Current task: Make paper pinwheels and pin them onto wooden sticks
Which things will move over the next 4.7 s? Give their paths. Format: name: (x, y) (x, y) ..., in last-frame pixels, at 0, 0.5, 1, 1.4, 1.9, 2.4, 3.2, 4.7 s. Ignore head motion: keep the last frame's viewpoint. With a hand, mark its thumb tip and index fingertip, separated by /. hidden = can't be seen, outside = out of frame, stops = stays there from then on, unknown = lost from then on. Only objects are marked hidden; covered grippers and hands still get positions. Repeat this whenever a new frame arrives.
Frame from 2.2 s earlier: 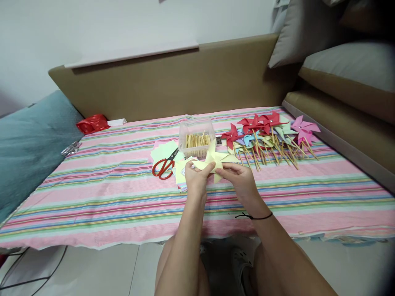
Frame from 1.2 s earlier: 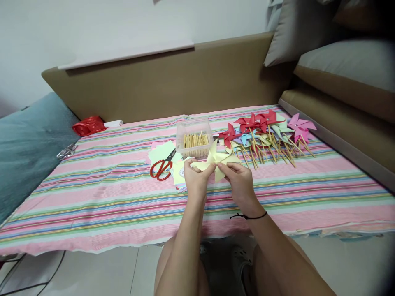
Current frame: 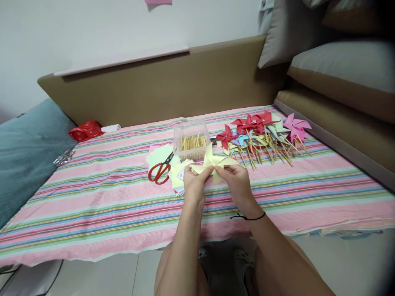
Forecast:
pale yellow paper pinwheel: (214, 165) (217, 171) (214, 175) (197, 167) (190, 163) (194, 165) (196, 164) (199, 166)
small metal thumbtack: hidden hidden hidden hidden hidden hidden (217, 166) (224, 157)
left hand: (215, 165)/(198, 165) (215, 172)/(202, 162) (215, 176)/(199, 163) (198, 167)/(181, 162) (189, 165)/(177, 162) (193, 165)/(178, 163) (195, 165)/(178, 163) (198, 165)/(181, 163)
right hand: (214, 166)/(214, 166) (217, 171)/(216, 170) (214, 178)/(213, 176) (224, 161)/(224, 164) (223, 175)/(219, 177) (220, 173)/(219, 174) (222, 162)/(221, 163) (225, 160)/(224, 159)

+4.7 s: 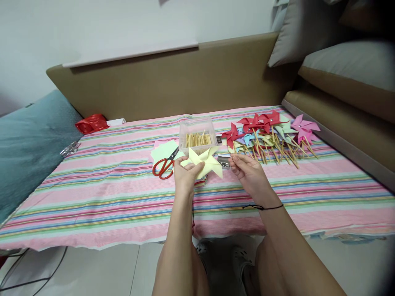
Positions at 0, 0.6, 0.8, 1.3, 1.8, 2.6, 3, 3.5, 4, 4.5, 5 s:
pale yellow paper pinwheel: (205, 162) (212, 163) (213, 163) (215, 162) (215, 162) (215, 162) (216, 163) (218, 164) (218, 162) (217, 163) (220, 163)
small metal thumbtack: (231, 155) (215, 164) (217, 164) (218, 164) (218, 164) (218, 164) hidden hidden hidden hidden hidden
left hand: (204, 161)/(187, 158) (214, 163)/(194, 157) (216, 163)/(196, 157) (218, 164)/(197, 156) (217, 163)/(197, 156) (220, 164)/(199, 156) (219, 164)/(199, 156) (221, 165)/(202, 156) (222, 164)/(201, 156) (220, 164)/(199, 156) (222, 164)/(206, 154)
right hand: (232, 157)/(231, 156) (219, 163)/(219, 165) (220, 164)/(220, 165) (219, 166)/(220, 165) (220, 165)/(220, 166) (219, 165)/(222, 167) (219, 166)/(221, 167) (220, 166)/(223, 166) (221, 165)/(224, 164) (221, 166)/(232, 154) (223, 166)/(235, 155)

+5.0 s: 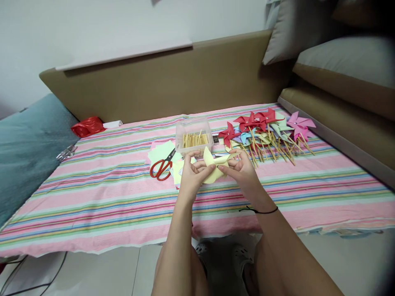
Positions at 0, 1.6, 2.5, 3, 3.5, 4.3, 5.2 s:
pale yellow paper pinwheel: (215, 164) (155, 160) (157, 159) (165, 160) (190, 165) (186, 175) (188, 176)
wooden stick: hidden hidden hidden (193, 134) (201, 161) (200, 172) (202, 173)
left hand: (217, 165)/(201, 154) (155, 160)/(149, 159) (156, 158)/(152, 156) (162, 158)/(157, 153) (188, 164)/(177, 152) (180, 169)/(174, 156) (185, 169)/(172, 155)
right hand: (219, 166)/(230, 154) (196, 139)/(197, 143) (189, 138)/(192, 134) (190, 137)/(190, 137) (210, 168)/(211, 170) (214, 176)/(212, 185) (216, 177)/(211, 179)

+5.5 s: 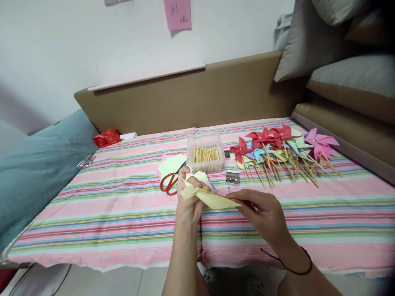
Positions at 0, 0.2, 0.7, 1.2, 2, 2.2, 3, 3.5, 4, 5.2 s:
pale yellow paper pinwheel: (204, 197) (204, 198) (203, 198) (197, 171) (199, 170) (199, 171) (200, 172) (203, 168) (211, 164) (209, 162)
small metal thumbtack: hidden hidden hidden hidden (199, 170) (199, 170) (202, 169) (203, 168) (211, 163) (209, 161)
wooden stick: (221, 196) (223, 197) (223, 198) (215, 190) (215, 191) (215, 191) (217, 193) (219, 191) (224, 190) (222, 186)
left hand: (201, 191)/(185, 172) (200, 192)/(187, 173) (199, 191)/(188, 174) (197, 171)/(178, 169) (203, 172)/(178, 166) (202, 171)/(178, 165) (202, 172)/(180, 167) (192, 167)/(185, 169) (209, 171)/(195, 167) (206, 170)/(201, 167)
right hand: (233, 200)/(227, 201) (232, 201)/(227, 201) (231, 200)/(226, 202) (224, 202)/(222, 199) (226, 207)/(225, 206) (226, 210)/(225, 207) (228, 209)/(227, 208) (228, 210)/(227, 206) (228, 208)/(229, 206) (228, 204)/(229, 202)

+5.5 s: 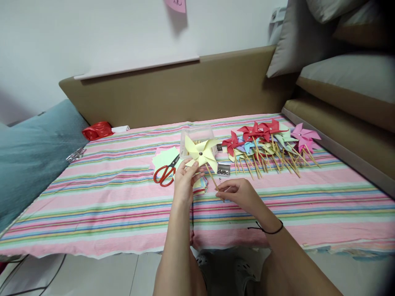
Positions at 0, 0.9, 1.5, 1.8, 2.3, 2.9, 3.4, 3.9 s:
pale yellow paper pinwheel: (201, 154) (210, 144) (192, 143) (240, 115) (266, 126) stops
small metal thumbtack: (201, 154) (210, 144) (192, 143) (239, 115) hidden hidden hidden hidden
wooden stick: (211, 175) (216, 167) (205, 167) (247, 141) (274, 148) (269, 145) stops
left hand: (199, 162)/(193, 159) (214, 168)/(205, 163) (211, 163)/(208, 160) (206, 162)/(202, 161) (198, 161)/(195, 162) (180, 161)/(178, 162) (192, 181)/(189, 175) (192, 182)/(189, 177)
right hand: (215, 194)/(216, 192) (217, 187)/(219, 185) (215, 187)/(215, 189) (254, 161)/(254, 159) (274, 156)/(276, 156) (278, 156)/(282, 155) (210, 180)/(210, 178) (202, 180)/(204, 179)

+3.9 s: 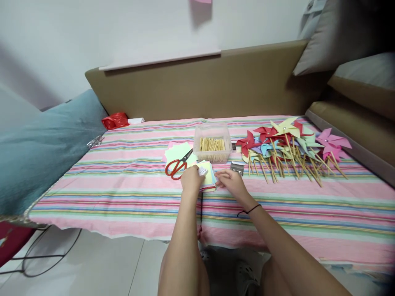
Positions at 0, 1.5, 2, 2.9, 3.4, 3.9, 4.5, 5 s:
small white plastic box: (202, 171) (196, 165) (191, 163) (183, 158) (200, 171) (202, 172) stops
pale yellow square paper sheet: (206, 175) (203, 173) (204, 170) (205, 170) (208, 164) (220, 161) (239, 159) (240, 158)
left hand: (203, 177)/(200, 172) (199, 169)/(196, 168) unknown
right hand: (214, 176)/(216, 175) (210, 177)/(211, 173) (216, 171)/(212, 169) (226, 167)/(219, 168) (227, 167)/(219, 166) (243, 163)/(238, 161) (260, 161)/(258, 159) (260, 160)/(259, 159)

